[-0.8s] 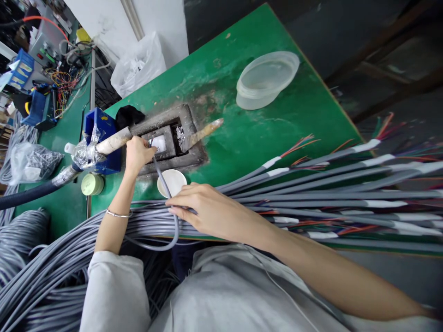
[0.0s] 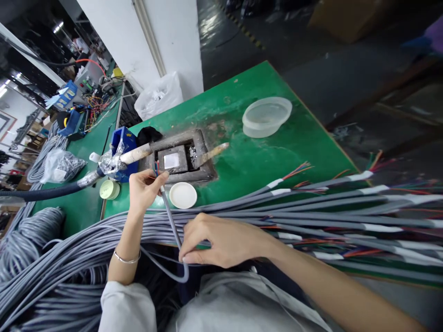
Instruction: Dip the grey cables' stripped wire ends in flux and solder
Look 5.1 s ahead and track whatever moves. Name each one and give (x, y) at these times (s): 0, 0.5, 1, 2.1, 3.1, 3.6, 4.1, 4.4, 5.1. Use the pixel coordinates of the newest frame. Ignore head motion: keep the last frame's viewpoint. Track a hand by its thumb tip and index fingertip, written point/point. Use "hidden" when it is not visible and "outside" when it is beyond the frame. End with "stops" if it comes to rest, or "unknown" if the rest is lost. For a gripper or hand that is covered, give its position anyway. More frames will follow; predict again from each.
grey cable with stripped wire ends: (173, 226) (174, 249) (181, 258) (186, 259) (182, 261) stops
left hand: (169, 172)/(163, 183) (164, 194)/(167, 200) (173, 202)/(178, 208) (183, 204)/(181, 216) (183, 207)/(182, 216) (178, 205)/(179, 202) (178, 202)/(179, 206) (169, 201)/(174, 208) (174, 205)/(178, 217)
right hand: (184, 257)/(179, 263) (186, 257)/(183, 266) (181, 207)/(179, 213) (184, 202)/(184, 209) (183, 202)/(182, 208) (183, 202)/(181, 208) (186, 199)/(183, 205) (187, 199)/(184, 205) (183, 202)/(181, 209)

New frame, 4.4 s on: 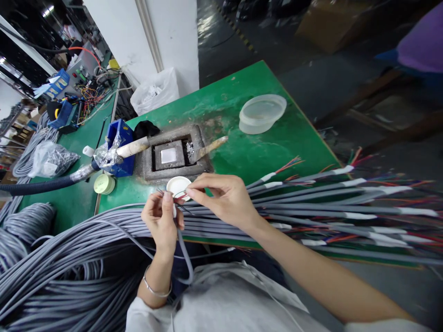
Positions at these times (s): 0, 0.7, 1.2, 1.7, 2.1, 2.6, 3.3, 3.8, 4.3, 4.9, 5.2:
grey cable with stripped wire ends: (185, 253) (182, 254) (183, 252) (185, 250) (185, 250) (183, 253) (184, 254) (178, 252) (175, 239) (174, 235) (171, 204)
left hand: (170, 192)/(173, 199) (174, 196)/(177, 209) (174, 195)/(175, 202) (177, 195)/(178, 208) (178, 195)/(177, 208) (180, 198)/(180, 207) (174, 197)/(175, 207) (173, 191)/(170, 207) (179, 186)/(174, 194) (173, 184)/(172, 190) (165, 158)/(165, 164)
right hand: (187, 190)/(184, 196) (183, 193)/(181, 200) (184, 191)/(184, 200) (185, 188)/(184, 196) (185, 189)/(183, 196) (188, 190)/(188, 198) (184, 190)/(184, 197) (194, 177)/(195, 187) (204, 172)/(203, 181) (208, 170)/(206, 180) (215, 165)/(213, 174)

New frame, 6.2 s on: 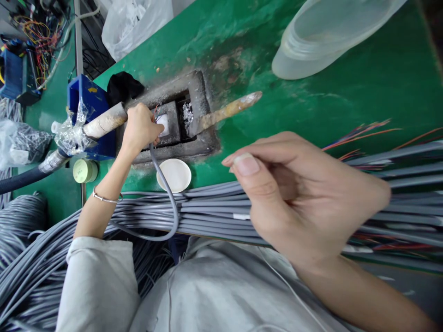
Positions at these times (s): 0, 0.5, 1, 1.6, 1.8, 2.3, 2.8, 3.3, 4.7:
grey cable with stripped wire ends: (166, 186) (157, 248) (172, 286) (183, 280) (182, 270) (183, 282) (162, 289) (172, 288) (150, 303)
left hand: (155, 129)/(156, 130) (157, 156)/(152, 178) (184, 194)/(173, 211) (186, 196)/(177, 204) (171, 200)/(171, 193) (196, 209)/(199, 217) (166, 208)/(166, 210) (163, 208)/(169, 209) (162, 221)/(169, 227)
right hand: (233, 158)/(225, 175) (215, 169)/(213, 187) (199, 174)/(197, 180) (181, 191)/(179, 195) (179, 186)/(175, 193) (178, 195)/(172, 201) (194, 176)/(191, 186) (174, 194)/(179, 206) (169, 207)/(159, 214)

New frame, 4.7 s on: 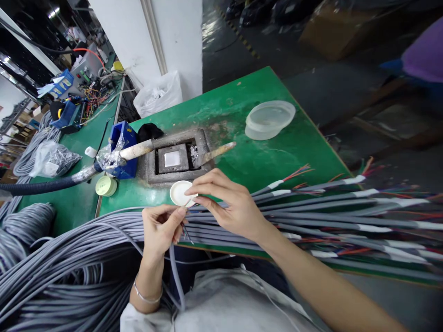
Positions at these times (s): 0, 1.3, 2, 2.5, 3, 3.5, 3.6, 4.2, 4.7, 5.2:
grey cable with stripped wire ends: (174, 269) (180, 269) (189, 263) (184, 265) (177, 265) (188, 261) (190, 260) (170, 249) (174, 245) (162, 252)
left hand: (187, 205)/(188, 219) (185, 207)/(185, 212) (188, 203)/(190, 211) (186, 202)/(187, 211) (188, 201)/(185, 210) (188, 196)/(188, 206) (186, 195)/(188, 206) (180, 189)/(175, 198) (181, 190)/(179, 196) (186, 195)/(175, 203)
right hand: (192, 196)/(186, 198) (190, 200)/(189, 202) (194, 192)/(193, 203) (199, 184)/(195, 189) (191, 195)/(188, 196) (192, 192)/(191, 198) (193, 191)/(191, 199) (210, 178)/(210, 184) (213, 177)/(212, 184) (200, 185)/(191, 188)

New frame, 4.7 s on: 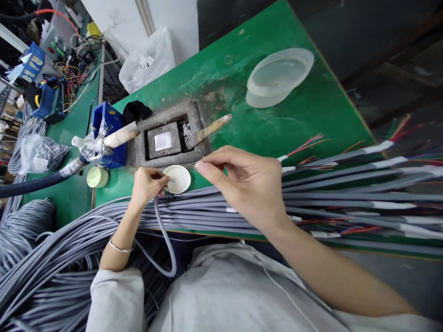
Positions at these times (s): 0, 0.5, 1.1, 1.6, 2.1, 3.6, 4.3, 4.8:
grey cable with stripped wire ends: (165, 234) (143, 253) (136, 257) (157, 235) (152, 246) (162, 234) (161, 187) (169, 176)
left hand: (170, 178)/(168, 184) (171, 186)/(161, 195) (165, 188)/(158, 198) (168, 176)/(164, 188) (170, 183)/(167, 197) (167, 181)/(168, 187) (154, 145)/(156, 152) (159, 140)/(162, 144)
right hand: (197, 165)/(196, 173) (185, 174)/(176, 177) (184, 175)/(179, 179) (192, 168)/(186, 171) (181, 178)/(179, 179) (190, 169)/(186, 173) (181, 180)/(177, 186) (182, 184)/(179, 192)

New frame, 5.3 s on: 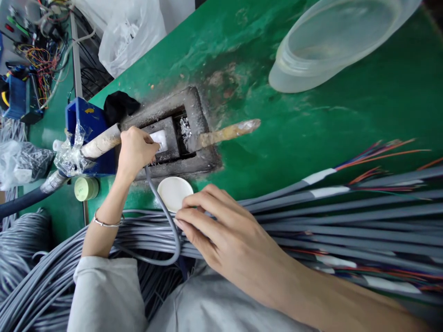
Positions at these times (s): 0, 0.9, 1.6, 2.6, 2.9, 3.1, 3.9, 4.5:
grey cable with stripped wire ends: (165, 208) hidden (235, 283) hidden hidden hidden hidden hidden
grey cable with stripped wire ends: hidden hidden (193, 239) (190, 254) (258, 323) (200, 329) outside hidden
left hand: (152, 147)/(156, 152) (129, 291)/(135, 284) (236, 264)/(243, 261) (180, 254)/(183, 245) (192, 301)/(194, 287) (148, 296)/(150, 263) (156, 296)/(174, 270) unknown
right hand: (181, 217)/(178, 225) (174, 217)/(173, 221) (272, 249)/(262, 240) (289, 322)/(270, 296) unknown

